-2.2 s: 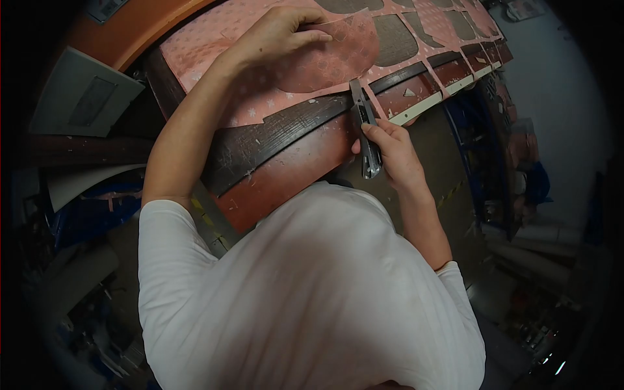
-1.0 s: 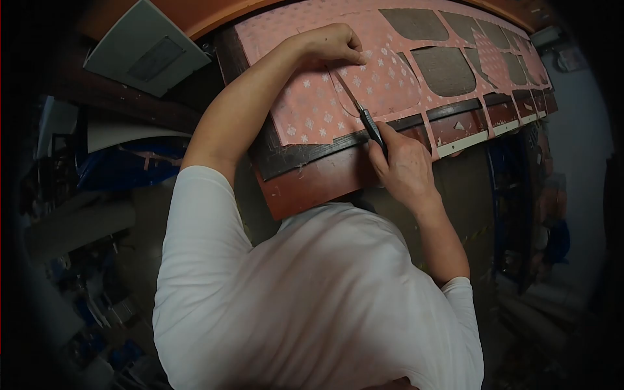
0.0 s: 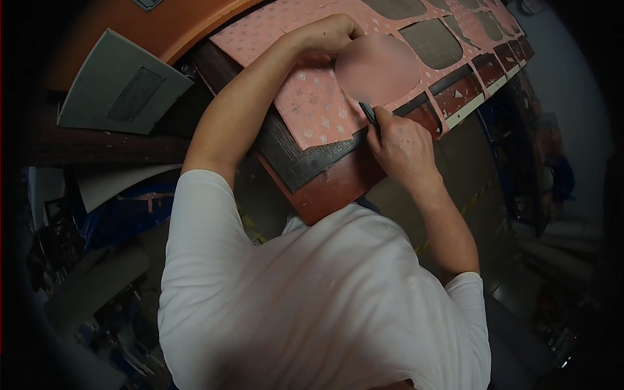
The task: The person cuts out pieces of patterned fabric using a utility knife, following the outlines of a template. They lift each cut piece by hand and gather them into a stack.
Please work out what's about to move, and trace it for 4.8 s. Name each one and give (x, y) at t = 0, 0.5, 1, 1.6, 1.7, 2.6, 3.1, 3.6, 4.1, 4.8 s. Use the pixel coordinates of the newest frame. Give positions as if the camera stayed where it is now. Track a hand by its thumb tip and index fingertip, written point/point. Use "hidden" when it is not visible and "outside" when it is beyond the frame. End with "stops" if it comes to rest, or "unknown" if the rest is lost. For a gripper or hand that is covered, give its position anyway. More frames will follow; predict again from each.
utility knife: (369, 113) (383, 128) (422, 134) (452, 108) (457, 110) (476, 135) (452, 131) (444, 139) (429, 163) (486, 152)
pink patterned fabric piece: (377, 70) (385, 72) (395, 72) (399, 50) (396, 49) (382, 56) (382, 60) (378, 63) (370, 57) (419, 24)
left hand: (367, 54)/(351, 55) (384, 52)/(382, 45) (403, 55)/(419, 39) (434, 56)/(461, 44) (433, 55)/(459, 42) (432, 73)/(451, 46) (427, 78)/(452, 53) (419, 77)/(440, 52) (411, 66)/(432, 35) (492, 32)/(482, 6)
right hand: (375, 125)/(386, 128) (393, 143)/(397, 139) (432, 148)/(430, 122) (466, 125)/(462, 99) (470, 124)/(466, 99) (480, 140)/(469, 143) (454, 129)/(447, 137) (445, 137)/(441, 147) (435, 167)/(428, 178) (488, 163)/(477, 156)

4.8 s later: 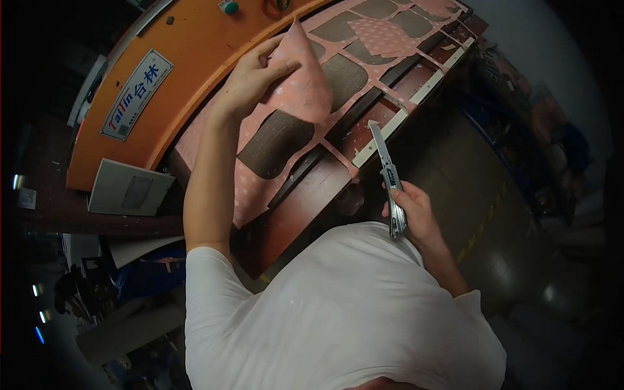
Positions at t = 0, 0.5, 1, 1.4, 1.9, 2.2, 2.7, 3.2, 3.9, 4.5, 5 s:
utility knife: (390, 177) (422, 172) (374, 141) (363, 125) (341, 105) (308, 71) (290, 98) (286, 113) (217, 143) (237, 145) (274, 146)
pink patterned fabric piece: (300, 78) (381, 42) stops
pink patterned fabric piece: hidden (237, 110) (237, 110) (237, 110) (230, 111) (228, 109) (228, 101) (222, 112) (234, 111) (233, 107) (215, 102)
left hand: (297, 61)/(294, 37) (303, 79)/(298, 77) (228, 132)/(223, 130) (235, 109)/(225, 110) (228, 107)/(222, 108) (222, 113)/(222, 114) (216, 108)/(217, 111) (217, 107)/(219, 105) (230, 102)/(221, 106) (232, 90)/(232, 86) (212, 87)/(215, 74)
right hand: (393, 190)/(383, 186) (426, 181)/(415, 179) (383, 152)/(371, 151) (370, 138)/(361, 137) (348, 117)/(343, 121) (316, 79)/(311, 79) (287, 96)/(290, 104) (287, 111)/(291, 118) (225, 153)/(233, 146) (246, 150)/(243, 142) (282, 153)/(274, 137)

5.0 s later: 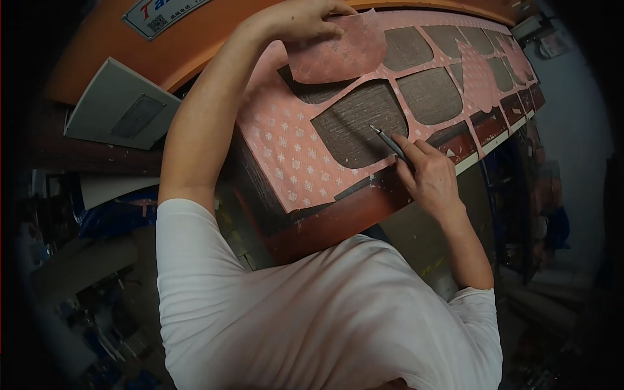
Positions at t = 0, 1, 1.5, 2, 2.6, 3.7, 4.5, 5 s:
utility knife: (394, 147) (397, 106) (401, 111) (404, 166) (494, 176) (544, 143) (505, 57) (501, 56)
pink patterned fabric piece: (337, 49) (366, 60) (366, 64) (345, 82) (497, 70) (496, 76) stops
left hand: (346, 30)/(353, 16) (363, 49)/(370, 28) (357, 54)/(365, 26) (334, 69)/(315, 35) (514, 62)/(506, 39) (490, 96)/(484, 79) (492, 93)/(486, 81) (501, 111)/(488, 109)
right hand: (401, 161)/(399, 138) (404, 105)/(397, 114) (408, 105)/(402, 114) (420, 176)/(410, 180) (500, 188)/(492, 184) (551, 153)/(544, 147) (509, 65)/(508, 60) (487, 54)/(482, 46)

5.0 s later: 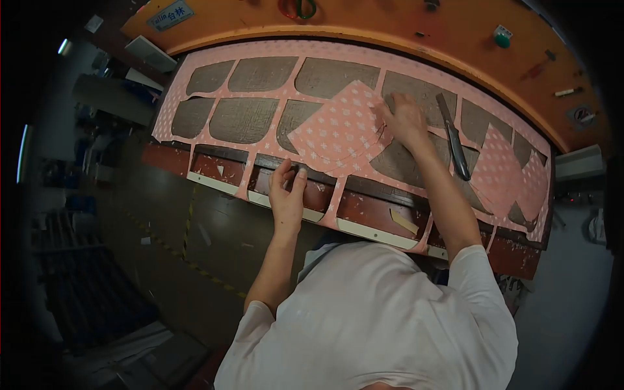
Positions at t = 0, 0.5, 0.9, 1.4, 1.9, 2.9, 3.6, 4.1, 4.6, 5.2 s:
stack of pink patterned fabric pieces: (339, 131) (333, 136) (339, 134) (336, 132) (446, 135) (496, 170) (486, 176) (482, 172) (549, 195) (522, 180)
left hand: (302, 173)/(290, 162) (307, 167)/(293, 160) (320, 168)/(308, 155) (322, 169)/(309, 156) (311, 179)/(304, 166) (430, 229)/(434, 219) (483, 252)/(482, 243) (491, 246)/(491, 238) (497, 241)/(496, 233) (534, 233)/(523, 217)
right hand: (380, 106)/(394, 100) (364, 129)/(374, 115) (367, 115)/(381, 111) (357, 119)/(367, 109) (467, 142)/(462, 112) (517, 160)/(516, 150) (511, 170)/(510, 152) (506, 159)/(505, 143) (568, 186)/(563, 161) (542, 176)/(541, 164)

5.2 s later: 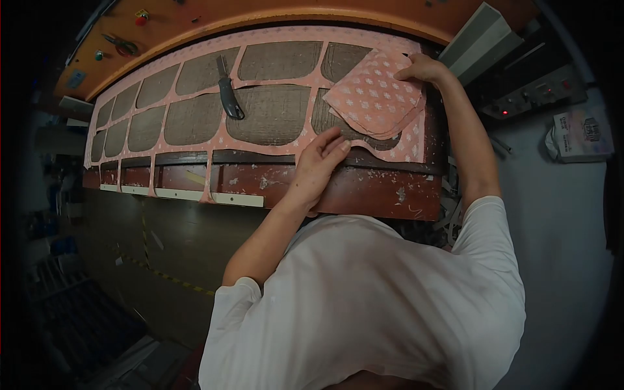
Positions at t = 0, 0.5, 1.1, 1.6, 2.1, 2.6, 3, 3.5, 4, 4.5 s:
stack of pink patterned fabric pieces: (375, 94) (374, 98) (361, 55) (352, 75) (343, 94) (353, 61) (341, 76) (350, 69) (344, 75) (342, 114)
left hand: (346, 143)/(339, 130) (356, 136)/(351, 127) (306, 120)/(319, 84) (325, 82)/(308, 65) (318, 110)/(288, 86) (341, 86)/(312, 59) (320, 86)/(284, 62) (330, 80)/(305, 64) (314, 87)/(302, 77) (312, 114)/(306, 103)
right hand: (397, 77)/(404, 67) (392, 78)/(398, 66) (401, 45)/outside (378, 94)/(394, 88) (378, 107)/(388, 88) (359, 86)/(374, 81) (368, 86)/(391, 70) (374, 83)/(390, 76) (370, 89)/(382, 79) (391, 84)/(402, 70)

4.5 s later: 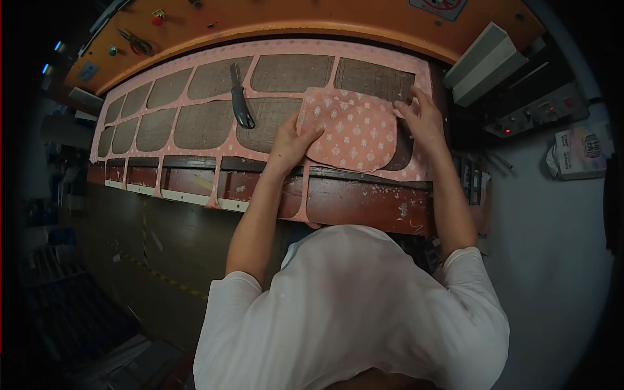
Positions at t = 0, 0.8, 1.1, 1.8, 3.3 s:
pink patterned fabric piece: hidden (375, 73) (348, 134) hidden hidden
stack of pink patterned fabric pieces: (350, 130) (348, 135) (347, 141) (363, 114) (379, 91)
left hand: (321, 128)/(316, 117) (316, 125)/(311, 116) (301, 112)/(309, 114) (362, 109)/(355, 86) (342, 109)/(320, 90)
right hand: (398, 102)/(409, 88) (393, 50)/(387, 45) (354, 111)/(356, 108) (412, 121)/(389, 106) (400, 112)/(413, 99)

